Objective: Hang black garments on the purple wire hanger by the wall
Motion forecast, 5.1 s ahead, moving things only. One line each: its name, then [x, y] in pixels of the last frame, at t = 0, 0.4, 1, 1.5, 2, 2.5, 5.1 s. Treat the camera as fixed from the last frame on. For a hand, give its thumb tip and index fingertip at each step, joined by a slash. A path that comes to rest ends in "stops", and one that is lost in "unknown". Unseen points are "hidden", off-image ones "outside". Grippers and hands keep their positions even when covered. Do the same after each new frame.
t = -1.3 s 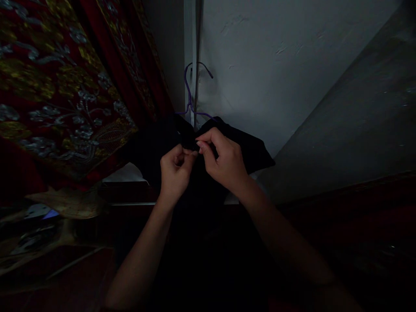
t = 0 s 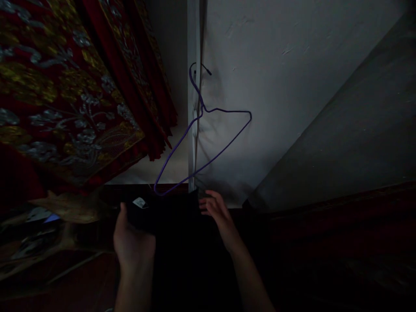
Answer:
black garment: [179, 243] [200, 256] [207, 250] [184, 227] [201, 218] [187, 212] [198, 198]
purple wire hanger: [203, 134] [203, 134] [203, 134] [203, 134] [203, 134] [203, 136] [233, 128]
left hand: [126, 200]/[136, 199] [204, 228]/[206, 211] [200, 235]/[204, 234] [158, 210]/[162, 209] [144, 181]/[150, 180] [156, 143]/[161, 135] [161, 175]/[173, 172]
right hand: [208, 201]/[205, 195] [190, 205]/[187, 200] [222, 189]/[213, 197] [214, 156]/[204, 153] [232, 168]/[229, 170] [224, 178]/[220, 172] [243, 165]/[255, 137]

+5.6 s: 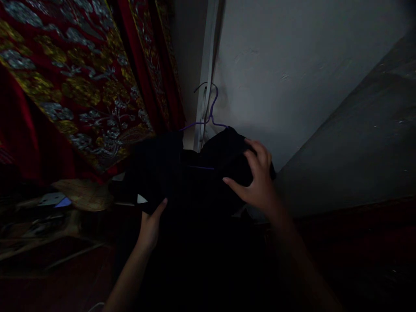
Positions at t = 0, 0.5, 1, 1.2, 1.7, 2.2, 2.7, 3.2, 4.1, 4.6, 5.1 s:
black garment: [192, 195] [184, 199] [185, 199] [190, 199] [203, 193] [198, 187] [203, 191] [189, 187] [196, 238] [198, 216] [194, 209]
left hand: [165, 198]/[157, 191] [179, 216]/[174, 211] [156, 206]/[143, 201] [174, 216]/[166, 206] [197, 215]/[201, 214] [187, 194]/[193, 190] [207, 148]/[206, 149] [135, 179]/[138, 181] [195, 202]/[197, 193] [172, 205]/[172, 211] [154, 169]/[150, 173]
right hand: [223, 176]/[235, 148] [201, 197]/[201, 214] [201, 212]/[199, 223] [198, 215]/[197, 225] [204, 204]/[198, 217] [219, 131]/[212, 144] [208, 151]/[203, 164] [205, 198]/[196, 211] [201, 205]/[198, 205] [218, 152]/[214, 154] [232, 168]/[227, 168]

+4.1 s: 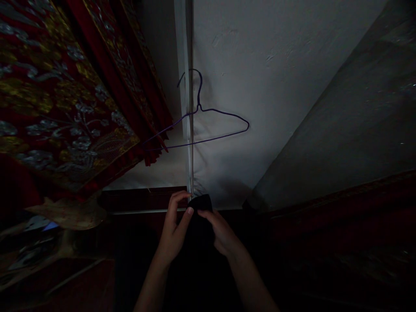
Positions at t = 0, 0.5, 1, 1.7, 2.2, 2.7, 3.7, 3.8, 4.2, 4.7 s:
black garment: [195, 247] [195, 222] [190, 215] [205, 196] [219, 198] [212, 191] [158, 241] [159, 234] [186, 178] [197, 191]
purple wire hanger: [198, 125] [198, 125] [198, 125] [200, 131] [195, 128] [192, 128] [134, 191] [129, 177] [173, 105] [181, 127]
left hand: [189, 208]/[191, 197] [166, 214]/[167, 219] [139, 178]/[137, 181] [155, 144]/[164, 139] [158, 136]/[159, 138] [152, 135]/[153, 133] [138, 197]/[134, 208] [129, 171]/[124, 178] [160, 178]/[167, 162] [187, 208]/[186, 206]
right hand: [197, 209]/[194, 209] [208, 149]/[205, 152] [225, 165]/[221, 165] [258, 147]/[265, 137] unknown

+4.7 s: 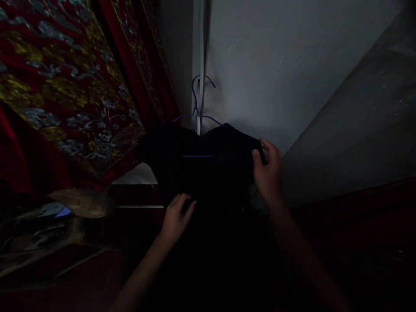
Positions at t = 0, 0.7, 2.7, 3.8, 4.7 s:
black garment: [205, 186] [196, 187] [198, 179] [197, 216] [200, 195]
left hand: [194, 202]/[193, 201] [197, 212]/[185, 197] [152, 177]/[158, 180] [181, 215]/[181, 210] [159, 170]/[154, 176]
right hand: [257, 152]/[258, 148] [200, 207]/[201, 212] [205, 199]/[205, 205] [216, 158]/[212, 160] [223, 152]/[235, 161]

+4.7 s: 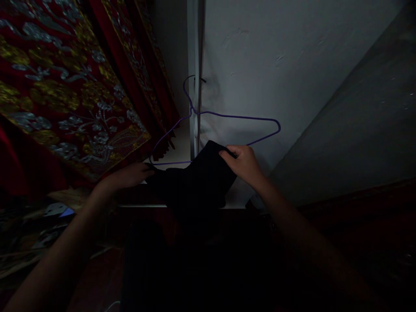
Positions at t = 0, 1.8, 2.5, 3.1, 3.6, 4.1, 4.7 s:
black garment: [198, 195] [203, 180] [194, 206] [194, 182] [191, 177] [185, 187] [177, 194]
purple wire hanger: [198, 130] [189, 120] [183, 183] [223, 117] [212, 101] [203, 123] [203, 123]
left hand: [157, 170]/[152, 176] [156, 126]/[159, 125] [186, 158]/[194, 155] unknown
right hand: [221, 151]/[233, 161] [285, 127]/[249, 132] [200, 191]/[199, 156] [235, 153]/[253, 126] [232, 142]/[253, 106] [221, 182]/[228, 168] [200, 202]/[200, 212]

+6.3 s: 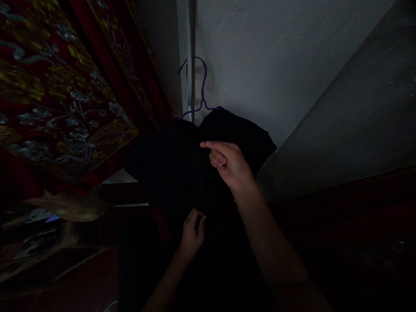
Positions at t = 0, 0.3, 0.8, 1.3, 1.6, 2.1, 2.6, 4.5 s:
black garment: [195, 182] [196, 184] [197, 187] [185, 183] [194, 228] [197, 247] [202, 232] [229, 188]
left hand: [204, 216]/[206, 220] [201, 199]/[204, 198] [202, 141]/[206, 141] [113, 185]/[114, 187] [156, 194]/[158, 194] [192, 202]/[195, 200] unknown
right hand: [206, 147]/[201, 150] [201, 142]/[197, 146] [203, 148]/[204, 154] [201, 197]/[198, 201] [209, 207]/[206, 210] [192, 222]/[182, 221] [217, 170]/[213, 175] [278, 123]/[279, 121]

